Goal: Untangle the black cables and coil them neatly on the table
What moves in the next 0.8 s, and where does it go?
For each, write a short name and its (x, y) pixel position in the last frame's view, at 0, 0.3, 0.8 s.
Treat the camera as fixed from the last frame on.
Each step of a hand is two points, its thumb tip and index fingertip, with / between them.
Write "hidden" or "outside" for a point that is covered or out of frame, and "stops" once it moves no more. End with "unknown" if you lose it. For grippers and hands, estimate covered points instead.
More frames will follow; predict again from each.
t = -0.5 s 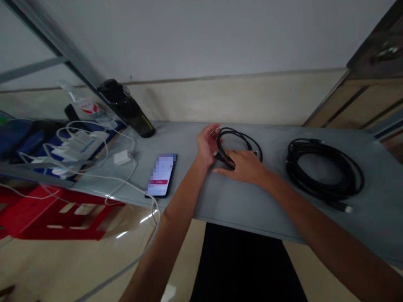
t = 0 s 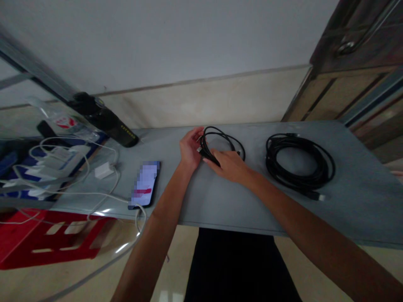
left hand: (195, 129)/(201, 129) (201, 129)/(207, 128) (217, 135)/(224, 138)
right hand: (205, 161)/(207, 154) (207, 156)/(210, 147) (209, 153)/(212, 148)

